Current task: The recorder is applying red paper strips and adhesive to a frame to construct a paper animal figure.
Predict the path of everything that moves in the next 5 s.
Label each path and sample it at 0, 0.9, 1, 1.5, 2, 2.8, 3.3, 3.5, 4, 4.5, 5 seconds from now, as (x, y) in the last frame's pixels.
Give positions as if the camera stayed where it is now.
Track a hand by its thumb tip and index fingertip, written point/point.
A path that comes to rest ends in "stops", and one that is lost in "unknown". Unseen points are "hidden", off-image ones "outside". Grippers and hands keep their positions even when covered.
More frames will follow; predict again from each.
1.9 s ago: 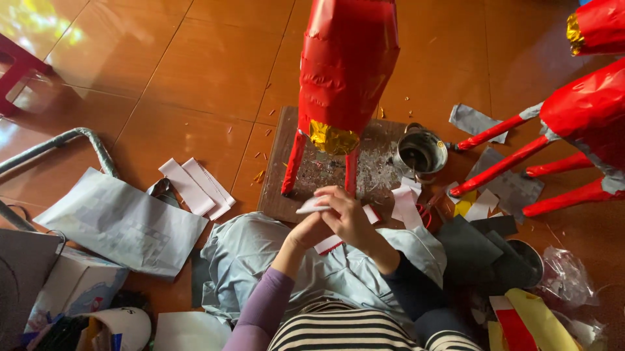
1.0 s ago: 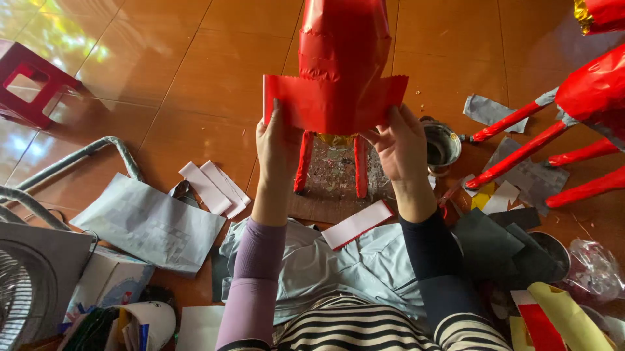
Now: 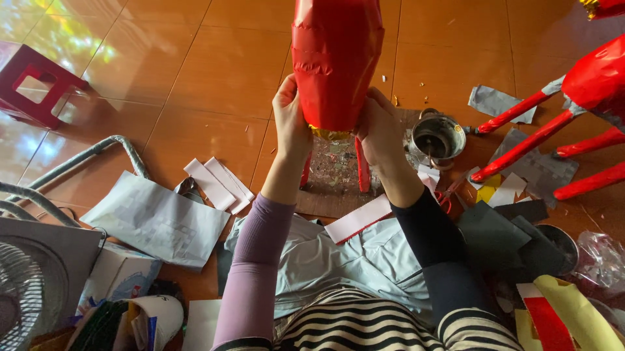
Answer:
red paper horse figure: (336, 68) (334, 80) (334, 73) (334, 85) (332, 79) (334, 88) (320, 117) (308, 125) (289, 104) (364, 137) (364, 131)
left hand: (307, 79)/(312, 73) (318, 90)/(312, 68) (313, 87)/(308, 71) (277, 78)/(312, 65) (279, 83)/(315, 72) (280, 80)/(320, 69) (293, 157)/(311, 157) (338, 181)/(339, 176) (332, 135)/(332, 133) (321, 175)/(327, 162) (320, 180)/(317, 167)
right hand: (365, 98)/(355, 91) (334, 97)/(339, 75) (348, 96)/(343, 79) (388, 78)/(355, 69) (372, 99)/(360, 79) (350, 119)/(363, 86) (415, 190)/(404, 176) (426, 236)/(418, 225) (442, 226)/(425, 213) (391, 201)/(413, 179) (393, 195)/(398, 190)

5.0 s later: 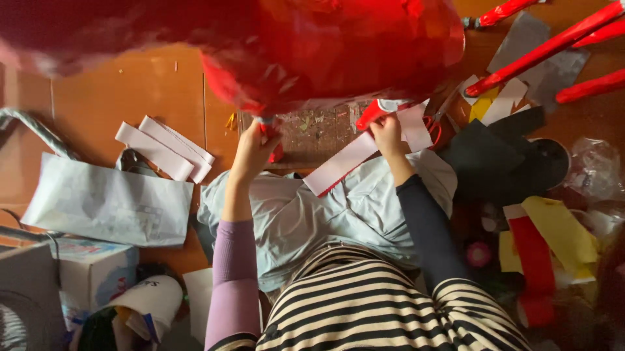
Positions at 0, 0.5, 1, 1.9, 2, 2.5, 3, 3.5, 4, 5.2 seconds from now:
red paper horse figure: (327, 51) (281, 97) (340, 145) (335, 48) (335, 48) (338, 56) (333, 61) (340, 62) (339, 61) (291, 53)
left hand: (281, 136)/(274, 119) (266, 172)/(258, 155) (309, 202)/(305, 192) (276, 145)/(238, 122) (276, 143)/(247, 123) (293, 143)/(279, 118) (292, 139)/(282, 125) (293, 144)/(282, 128) (292, 164)/(280, 147) (242, 190)/(233, 181)
right hand: (371, 120)/(377, 113) (376, 103)/(376, 96) (357, 110)/(354, 102) (392, 132)/(389, 123) (391, 127)/(388, 118) (366, 107)/(375, 99) (376, 104)/(377, 106) (372, 117)/(379, 110) (362, 133)/(368, 118) (312, 149)/(311, 134)

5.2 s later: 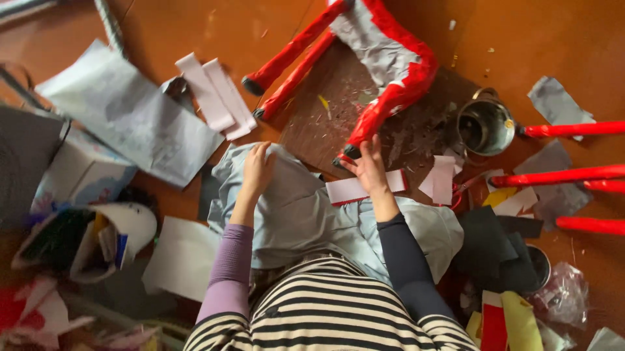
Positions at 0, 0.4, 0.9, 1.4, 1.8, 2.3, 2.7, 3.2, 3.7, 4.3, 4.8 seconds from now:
red paper horse figure: (383, 54) (376, 40) stops
clear plastic bag of paper scraps: (561, 292) (561, 292) (561, 292) (561, 292) (561, 292) (561, 292) (561, 292) (561, 254) outside (473, 222) (455, 222)
left hand: (274, 154)/(269, 142) (236, 173)/(229, 166) (192, 192)/(187, 200) (209, 185)/(193, 191) (280, 137)/(276, 143) (306, 155)/(296, 156) (368, 195)/(378, 177) (382, 230)/(400, 226) (381, 219)/(396, 215) (408, 199)/(419, 179) (407, 210)/(427, 193)
right hand: (362, 144)/(364, 131) (344, 190)/(341, 185) (344, 189)/(344, 199) (352, 194)/(347, 191) (417, 199)/(413, 209) (473, 259)/(467, 253) (504, 238)/(518, 239) (531, 251)/(547, 251) (572, 243)/(590, 238) (478, 241)/(482, 250) (406, 213)/(420, 193)

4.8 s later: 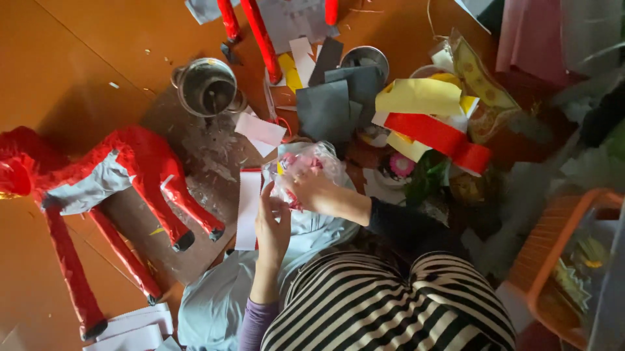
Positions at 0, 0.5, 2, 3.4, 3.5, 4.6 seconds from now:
clear plastic bag of paper scraps: (305, 175) (307, 179) (317, 183) (313, 178) (314, 171) (296, 182)
left hand: (285, 208)/(272, 187) (298, 220)/(291, 194) (292, 193)/(269, 168) (282, 186)/(268, 174) (273, 188)/(254, 177) (328, 205)/(322, 183)
right hand: (299, 195)/(283, 176) (287, 195)/(283, 158) (319, 176)/(315, 165) (318, 178)/(309, 171) (319, 168)/(310, 158) (303, 194)/(298, 179)

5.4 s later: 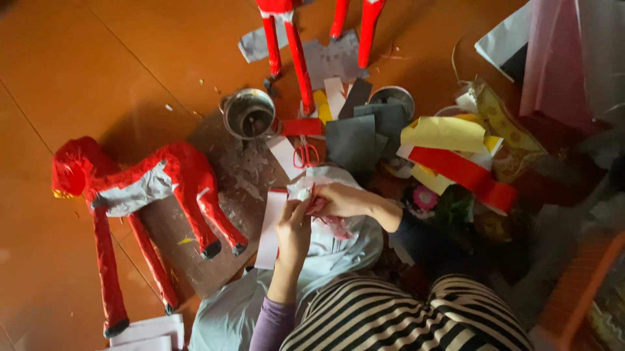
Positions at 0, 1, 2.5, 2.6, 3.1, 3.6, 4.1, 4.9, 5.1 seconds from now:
clear plastic bag of paper scraps: (322, 207) (321, 212) (283, 216) (283, 216) (278, 213) (277, 217) (274, 222) (267, 211) (255, 220)
bunch of small red paper cutouts: (317, 205) (312, 203) (302, 219) (301, 220) (297, 212) (299, 213) (300, 222) (300, 235) (291, 250)
left hand: (305, 213)/(307, 200) (302, 223)/(304, 193) (289, 198)/(299, 190) (290, 199)/(299, 191) (296, 201)/(314, 190) (277, 202)/(304, 188) (280, 206)/(301, 194) (286, 206)/(290, 226) (273, 228)/(281, 237)
right hand: (313, 215)/(317, 205) (311, 212)/(314, 206) (297, 233)/(299, 222) (296, 234)/(297, 220) (290, 212)/(302, 213) (290, 219)/(293, 214) (290, 218)/(294, 209) (320, 192)/(321, 194) (307, 190)/(307, 192)

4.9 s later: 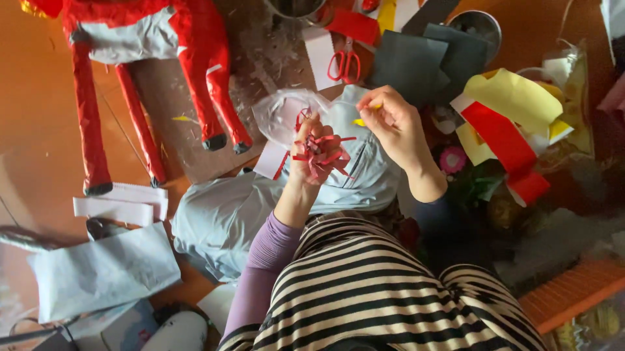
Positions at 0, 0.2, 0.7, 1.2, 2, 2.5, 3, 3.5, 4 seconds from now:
red paper horse figure: (137, 34) (137, 34) (137, 34) (137, 34) (137, 34) (137, 34) (137, 34) (124, 62) (121, 132)
clear plastic bag of paper scraps: (288, 115) (273, 122) (270, 95) outside (526, 6) stops
bunch of small red paper cutouts: (318, 153) (306, 167) (245, 212) (245, 198) (284, 170) (271, 174) (275, 168) (238, 218) (218, 228)
left hand: (310, 116)/(310, 140) (291, 138)/(298, 150) (228, 186)/(232, 203) (226, 176)/(232, 188) (261, 148)/(272, 156) (252, 147)/(263, 152) (258, 150)/(263, 154) (216, 206)/(222, 208) (198, 224)/(203, 224)
right hand: (364, 112)/(363, 114) (344, 104)/(342, 106) (259, 107)/(266, 112) outside (305, 97)/(300, 94) (253, 154)/(256, 153) (258, 146)/(247, 137) (219, 131)/(193, 124) (249, 106)/(242, 79)

